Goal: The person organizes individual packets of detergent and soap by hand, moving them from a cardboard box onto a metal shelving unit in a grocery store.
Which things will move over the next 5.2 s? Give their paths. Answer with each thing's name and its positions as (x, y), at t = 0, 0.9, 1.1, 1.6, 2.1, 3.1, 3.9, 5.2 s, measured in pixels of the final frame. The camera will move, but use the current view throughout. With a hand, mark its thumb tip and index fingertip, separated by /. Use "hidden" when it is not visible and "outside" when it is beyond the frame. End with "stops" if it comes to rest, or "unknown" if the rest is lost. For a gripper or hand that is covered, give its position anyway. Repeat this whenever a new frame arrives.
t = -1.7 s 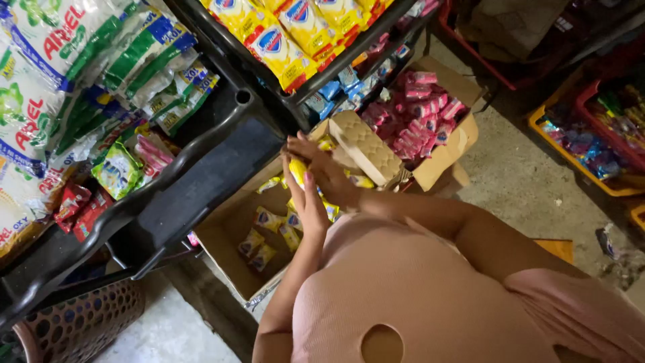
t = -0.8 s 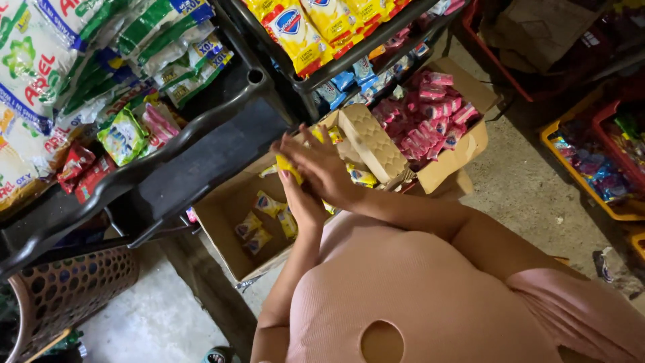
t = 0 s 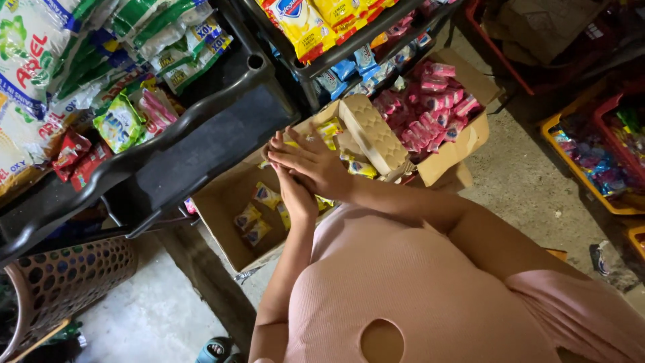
strip of yellow soap sachets: hidden (287, 157) (304, 156) (292, 156) (305, 158) (306, 157) (311, 134) (324, 128)
brown wiping cloth: (300, 177) (323, 176) (327, 154) (323, 133) (315, 133) (289, 120) (312, 121) (326, 94)
left hand: (274, 164)/(280, 138) (258, 179)/(255, 149) (266, 195)/(270, 165) (290, 152)/(276, 118) (292, 139)/(277, 125) (267, 113)/(294, 115) (290, 116)/(305, 88) (284, 109)/(311, 93)
right hand: (287, 171)/(268, 156) (318, 135)/(312, 146) (328, 105)/(314, 117) (287, 148)/(287, 139) (306, 139)/(307, 122) (291, 130)/(288, 126) (307, 122)/(308, 119) (320, 94)/(317, 87)

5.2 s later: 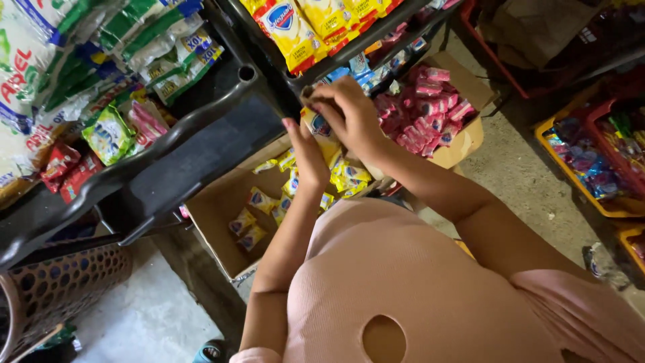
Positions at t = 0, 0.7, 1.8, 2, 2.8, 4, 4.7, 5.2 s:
strip of yellow soap sachets: (321, 135) (298, 116) (294, 115) (290, 116) hidden (300, 128) (284, 123) (279, 137)
brown wiping cloth: (321, 103) (321, 129) (317, 124) (312, 139) (294, 126) (328, 126) (299, 149) (295, 156)
left hand: (280, 118)/(308, 101) (276, 103)/(284, 78) (276, 121)/(277, 84) (286, 121)/(283, 84) (272, 123)/(285, 91) (278, 119)/(304, 114) (251, 139)/(286, 114) (262, 135)/(292, 117)
right hand: (315, 102)/(312, 96) (324, 148)/(314, 143) (313, 148)/(298, 133) (308, 143)/(293, 119) (293, 151)/(275, 131) (332, 95)/(321, 97) (292, 143)/(275, 117) (290, 148)/(278, 120)

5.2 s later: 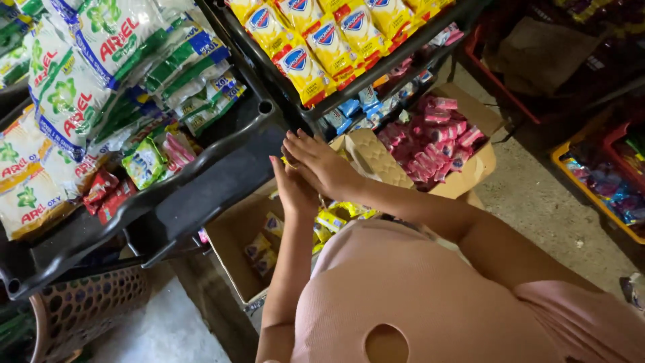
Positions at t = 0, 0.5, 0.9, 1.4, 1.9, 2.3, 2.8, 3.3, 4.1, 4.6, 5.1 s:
strip of yellow soap sachets: (286, 158) (286, 144) (289, 143) (281, 152) (282, 157) (281, 160) (298, 179) (274, 173) (283, 167) (278, 180) (301, 200)
brown wiping cloth: (300, 175) (298, 172) (301, 178) (306, 183) (314, 183) (326, 184) (339, 199) (357, 170) hidden hidden (322, 176)
left hand: (269, 157)/(298, 140) (264, 153)/(289, 138) (271, 147)/(295, 136) (264, 152)/(285, 143) (263, 151)/(282, 142) (258, 157)/(276, 148) (249, 185)/(274, 163) (240, 172)/(244, 147) (260, 182)/(285, 157) (257, 196)/(286, 173) (276, 183)/(295, 178)
right hand: (295, 168)/(283, 142) (291, 167)/(274, 143) (297, 178)/(281, 155) (301, 183)/(288, 156) (310, 193)/(295, 164) (315, 152)/(309, 153) (319, 182)/(313, 175) (352, 140)/(351, 137) (280, 198)/(259, 181) (278, 212)/(260, 192) (305, 141)/(290, 132)

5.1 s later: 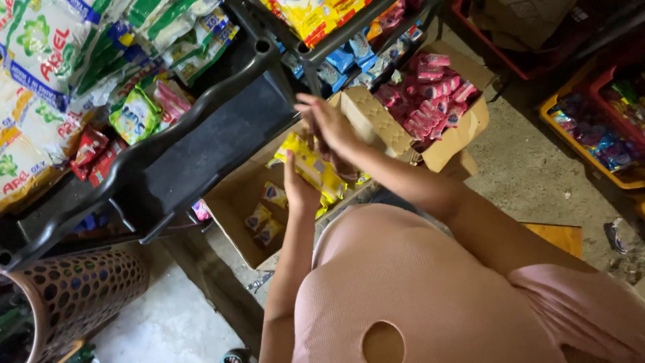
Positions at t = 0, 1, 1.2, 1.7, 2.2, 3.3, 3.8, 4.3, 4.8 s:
strip of yellow soap sachets: (310, 166) (408, 129) (434, 110) (495, 53) outside outside outside outside outside
brown wiping cloth: (328, 146) (332, 163) stops
left hand: (285, 149)/(302, 145) (449, 173)/(459, 169) (467, 158)/(474, 157) (512, 93)/(519, 92) outside outside outside outside outside
right hand: (312, 100)/(295, 92) (413, 125)/(402, 135) (436, 106)/(424, 110) (503, 36)/(490, 35) outside outside outside outside outside

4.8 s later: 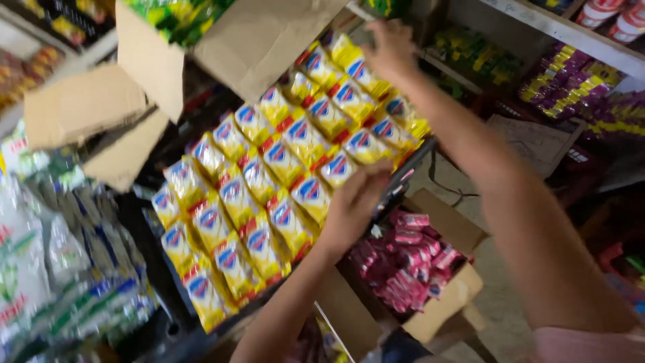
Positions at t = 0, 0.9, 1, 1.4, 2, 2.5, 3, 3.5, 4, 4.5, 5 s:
brown wiping cloth: (300, 344) (300, 344) (315, 292) (334, 285) (307, 332) (334, 347) (348, 338) (307, 331) (352, 293) (398, 292) (411, 275)
yellow soap packet with red ends: hidden hidden hidden hidden hidden hidden (314, 310) (288, 312) (344, 310) (393, 266) (406, 250)
left hand: (382, 187)/(389, 171) (318, 335)/(310, 325) (328, 346)/(320, 338) (317, 361)/(312, 345) (301, 357)/(277, 324) (314, 345)/(310, 335) (322, 323)/(309, 315) (258, 302)/(296, 301) (324, 279)/(352, 286) (370, 239)/(403, 245) (384, 213)/(409, 247)
right hand: (365, 49)/(367, 30) (331, 279)/(333, 279) (327, 306)/(326, 294) (334, 291)/(337, 291) (318, 357)/(295, 319) outside/(323, 348) (338, 335)/(341, 321) (278, 341)/(280, 331) (334, 283)/(340, 283) (382, 290)/(387, 283) (392, 272)/(398, 263)

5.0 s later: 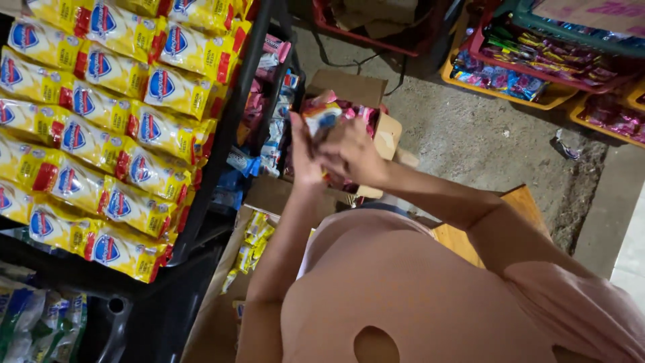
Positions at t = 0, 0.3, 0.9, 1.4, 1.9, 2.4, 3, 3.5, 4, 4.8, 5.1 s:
brown wiping cloth: (338, 156) (343, 137) (337, 151) (345, 170) (338, 162) (322, 159) (331, 163) (320, 159) (337, 161) (319, 162) (346, 164)
yellow soap packet with red ends: (321, 129) (320, 132) (309, 127) (313, 139) (299, 136) (304, 132) (306, 138) (308, 140) (303, 140) (295, 137) (308, 147)
left hand: (283, 101)/(323, 124) (288, 111)/(319, 113) (330, 141)/(289, 97) (269, 152)/(293, 125) (275, 143)/(284, 132) (270, 142)/(294, 143) (275, 153)/(295, 139) (271, 151)/(290, 149) (258, 142)/(289, 124) (262, 145)/(267, 111) (291, 149)/(284, 123)
right hand: (318, 160)/(320, 149) (328, 131)/(331, 128) (315, 156)/(324, 123) (334, 120)/(324, 114) (334, 140)/(332, 128) (301, 176)/(295, 165) (305, 161)/(298, 153) (307, 168)/(297, 161) (321, 135)/(314, 121) (309, 176)/(297, 170) (319, 123)/(312, 115)

